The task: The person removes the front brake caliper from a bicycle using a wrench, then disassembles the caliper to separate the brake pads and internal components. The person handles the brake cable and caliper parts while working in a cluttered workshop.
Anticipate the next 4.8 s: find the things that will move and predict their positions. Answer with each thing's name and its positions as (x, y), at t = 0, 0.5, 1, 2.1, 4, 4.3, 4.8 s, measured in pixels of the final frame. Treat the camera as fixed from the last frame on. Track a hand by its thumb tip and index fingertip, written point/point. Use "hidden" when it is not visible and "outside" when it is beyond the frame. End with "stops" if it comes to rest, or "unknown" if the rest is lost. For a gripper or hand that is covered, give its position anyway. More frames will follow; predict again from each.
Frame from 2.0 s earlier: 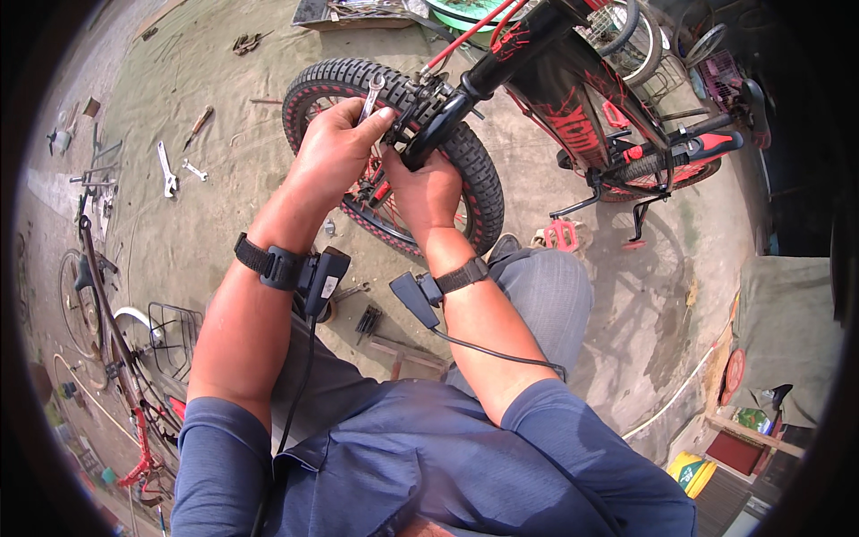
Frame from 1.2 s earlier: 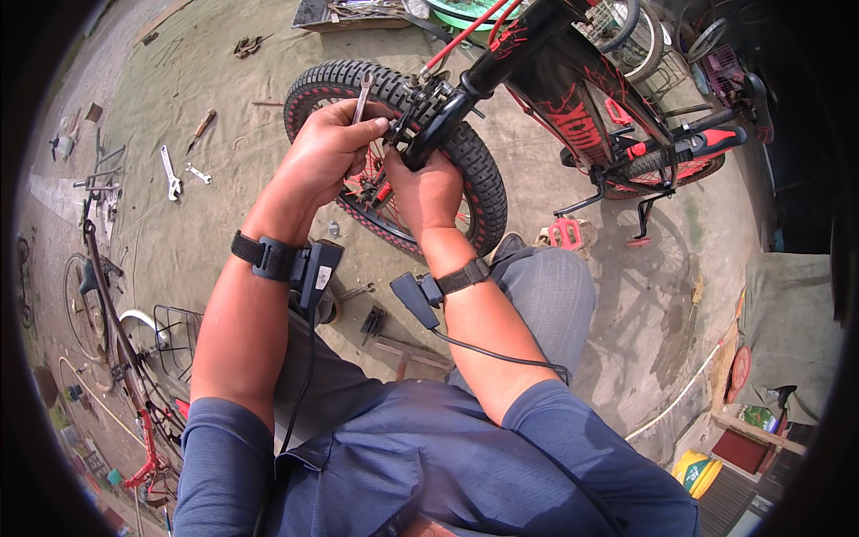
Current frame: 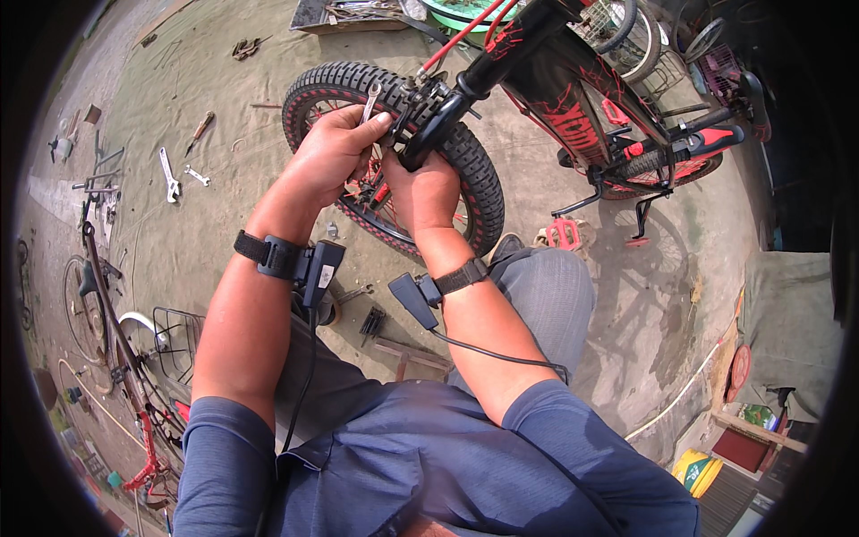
left hand: (388, 115)/(393, 124) (385, 117)/(392, 123) (383, 117)/(390, 123) (384, 119)/(391, 124) (401, 105)/(399, 100) (406, 108)/(400, 109) (391, 102)/(385, 121)
right hand: (384, 149)/(397, 149) (385, 148)/(397, 148) (382, 148)/(397, 150) (383, 148)/(396, 152) (435, 146)/(472, 131) stops

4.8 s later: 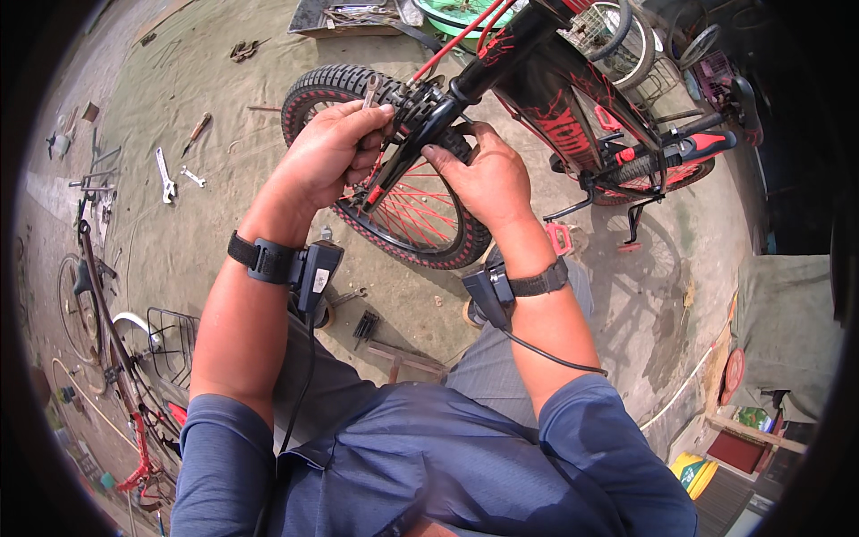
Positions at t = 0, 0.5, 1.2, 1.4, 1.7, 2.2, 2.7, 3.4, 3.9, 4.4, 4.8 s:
small silver open-end wrench: (369, 97) (359, 104) (362, 114) (368, 116) (366, 113) (375, 105) (332, 115) (369, 122) (364, 123) (368, 128) (371, 124)
black brake caliper: (413, 105) (409, 111) (401, 113) (400, 112) (402, 113) (401, 107) (399, 123) (396, 115) (403, 112) (412, 107) (415, 105)
left hand: (387, 107)/(381, 126) (377, 119)/(377, 128) (387, 134)/(384, 135) (391, 129)/(387, 127) (395, 124)/(397, 122) (398, 117)/(396, 115) (363, 117)/(365, 118) (397, 140)/(386, 128) (394, 136)/(385, 127) (393, 131)/(379, 128) (398, 130)/(382, 127)
right hand: (426, 154)/(464, 135) (434, 145)/(467, 138) (416, 98)/(402, 94) (412, 98)/(398, 95) (412, 98)/(400, 95) (412, 99)/(400, 96) (412, 101)/(401, 94) (413, 98)/(400, 94) (424, 89)/(413, 86) (461, 111)/(466, 114) (467, 122)/(465, 123)

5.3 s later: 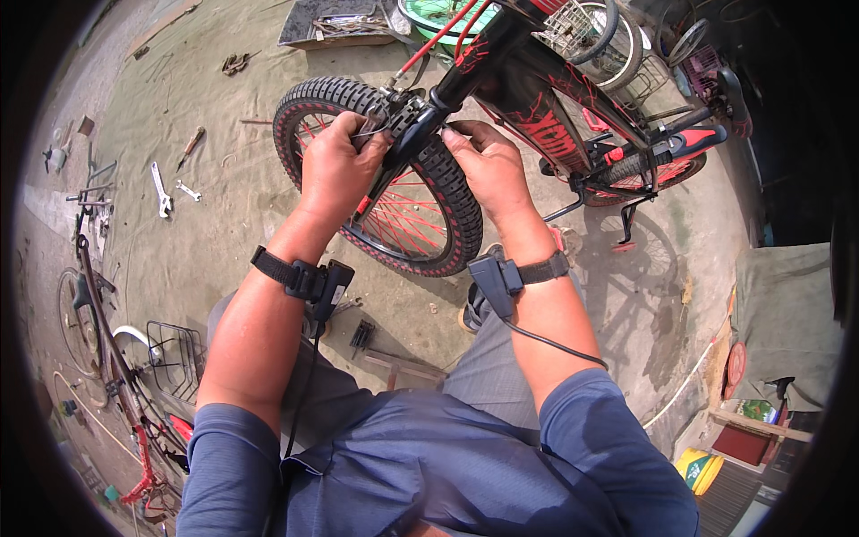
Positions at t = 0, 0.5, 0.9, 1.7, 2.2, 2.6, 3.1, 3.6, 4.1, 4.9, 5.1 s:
small silver open-end wrench: (364, 134) (374, 130) (376, 126) (339, 109) (318, 96) (315, 87) (278, 46) (296, 224) (329, 289) (362, 309) (370, 324)
black brake caliper: (399, 113) (398, 110) (395, 107) (359, 86) (339, 73) (340, 62) (305, 22) (324, 201) (351, 264) (383, 285) (389, 302)
red brake cable: (439, 35) (439, 35) (439, 35) (420, 28) (413, 24) (413, 18) (407, 6) (401, 97) (421, 122) (462, 56) (488, 55)
left hand: (384, 134)/(367, 133) (386, 134)/(373, 124) (378, 135)/(372, 114) (342, 109)/(334, 97) (330, 99)/(318, 94) (328, 82)/(313, 85) (287, 48)/(272, 51) (301, 226)/(283, 228) (336, 297)/(324, 288) (369, 312)/(355, 309) (376, 329)/(362, 328)
right hand: (442, 138)/(448, 134) (420, 179)/(451, 170) (423, 179)/(452, 166) (424, 181)/(452, 165) (426, 181)/(453, 161) (428, 182)/(456, 158) (426, 181)/(456, 159) (422, 176)/(454, 150) (412, 181)/(437, 160) (376, 221)/(377, 235) (413, 186)/(403, 206)

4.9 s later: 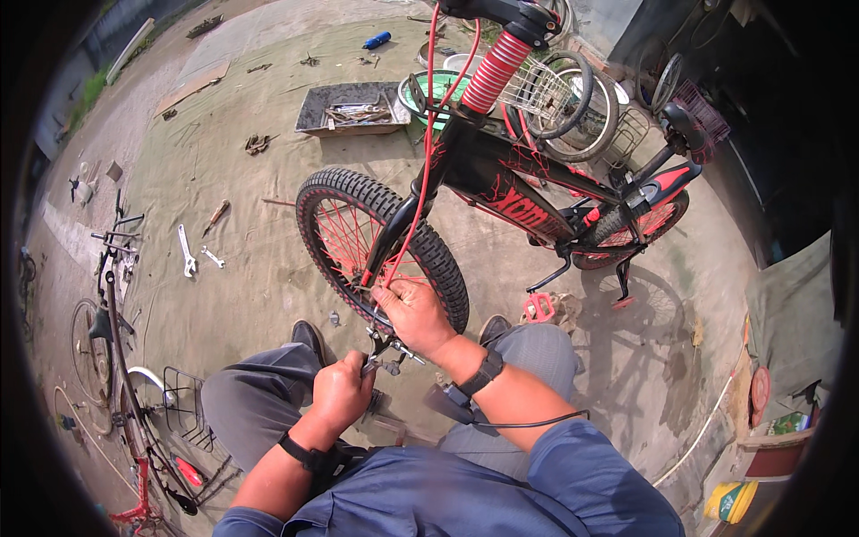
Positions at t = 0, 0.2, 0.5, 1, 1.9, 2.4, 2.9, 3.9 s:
small silver open-end wrench: (366, 368) (374, 382) (353, 378) (314, 359) (344, 352) (329, 328) (337, 328) (340, 329)
black brake caliper: (385, 348) (391, 363) (373, 360) (353, 340) (385, 348) (387, 341) (382, 333) (381, 330)
red brake cable: (428, 154) (446, 151) (435, 173) (439, 186) (428, 205) stops
silver spacer washer: hidden hidden hidden (367, 339) (404, 363) (403, 355) (392, 349) hidden
left hand: (372, 370)/(360, 367) (379, 387)/(366, 386) (363, 378)/(349, 384) (335, 362)/(327, 374) (366, 368)/(364, 366) (358, 339)/(355, 334) (361, 327)/(358, 325) (360, 327)/(353, 323)
right hand: (375, 290)/(377, 302) (403, 261)/(397, 278) (409, 255)/(402, 265) (432, 274)/(429, 264) (384, 325)/(363, 322) (385, 316)/(374, 312) (381, 317)/(374, 304) (382, 319)/(372, 302)

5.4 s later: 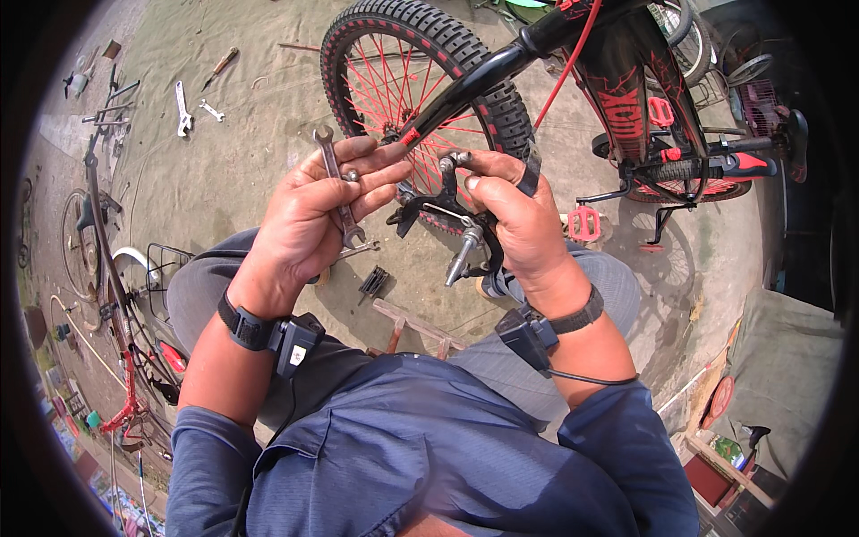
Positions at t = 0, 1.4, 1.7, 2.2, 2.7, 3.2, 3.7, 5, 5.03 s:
small silver open-end wrench: (338, 188) (378, 200) (371, 193) (347, 181) (349, 176) (349, 174) (359, 178) (367, 192) (367, 192)
black brake caliper: (452, 209) (459, 214) (456, 213) (467, 210) (465, 209) (469, 207) (474, 205) (453, 209) (453, 208)
small silver nut: (352, 175) (391, 194) (384, 187) (365, 163) (377, 165) (379, 169) (385, 184) hidden hidden
silver spacer washer: (472, 235) (484, 248) (483, 245) (491, 239) (490, 235) (492, 233) (501, 238) (487, 231) (486, 229)
left hand: (357, 182)/(377, 139) (398, 195)/(414, 191) (395, 189)/(408, 186) (367, 165)/(383, 146) (368, 167)/(389, 150) (377, 174)/(389, 160) (386, 189)/(395, 176) (397, 215)/(402, 213) (397, 214)/(401, 212)
right hand: (476, 182)/(449, 158) (488, 179)/(455, 156) (488, 165)/(456, 153) (497, 161)/(466, 146) (497, 159)/(462, 146) (498, 158)/(467, 147) (511, 152)/(469, 140) (483, 150)/(452, 170) (480, 151)/(452, 171)

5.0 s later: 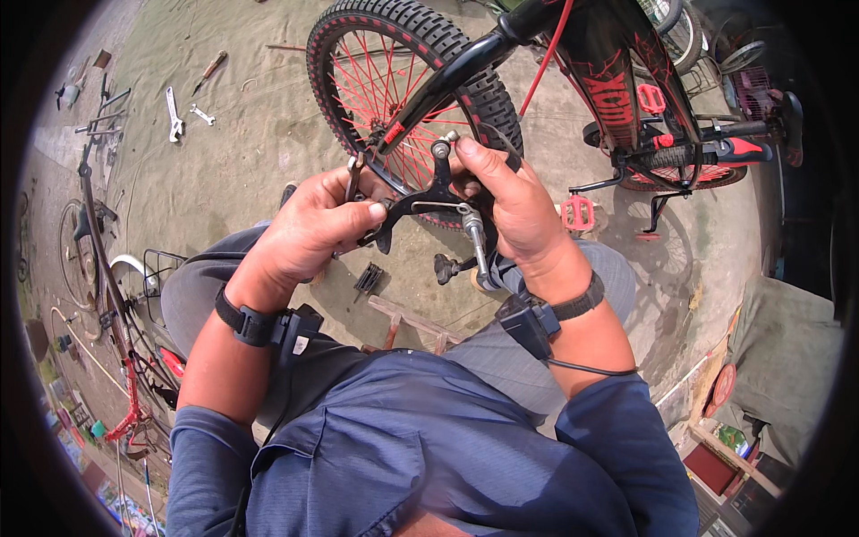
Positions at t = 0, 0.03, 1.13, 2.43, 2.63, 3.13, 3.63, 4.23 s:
small silver open-end wrench: (352, 188) (352, 188) (334, 172) (336, 204) (344, 208) (345, 212) (334, 214) (289, 217)
black brake caliper: (438, 201) (438, 200) (415, 172) (412, 196) (411, 198) (410, 196) (412, 194) (404, 192)
silver spacer washer: (472, 222) (471, 220) (447, 185) (396, 193) (396, 197) (391, 199) (376, 202) (335, 215)
left hand: (382, 209)/(387, 207) (381, 208)/(387, 206) (354, 182)/(359, 180) (374, 229)/(376, 191) (386, 217)/(384, 187) (380, 211)/(380, 188) (373, 217)/(366, 191) (341, 228)/(329, 202)
right hand: (466, 140)/(435, 162) (463, 142)/(436, 163) (457, 155)/(437, 186) (422, 176)/(408, 189) (422, 182)/(404, 191) (424, 179)/(404, 183) (426, 177)/(411, 183) (416, 177)/(406, 188)

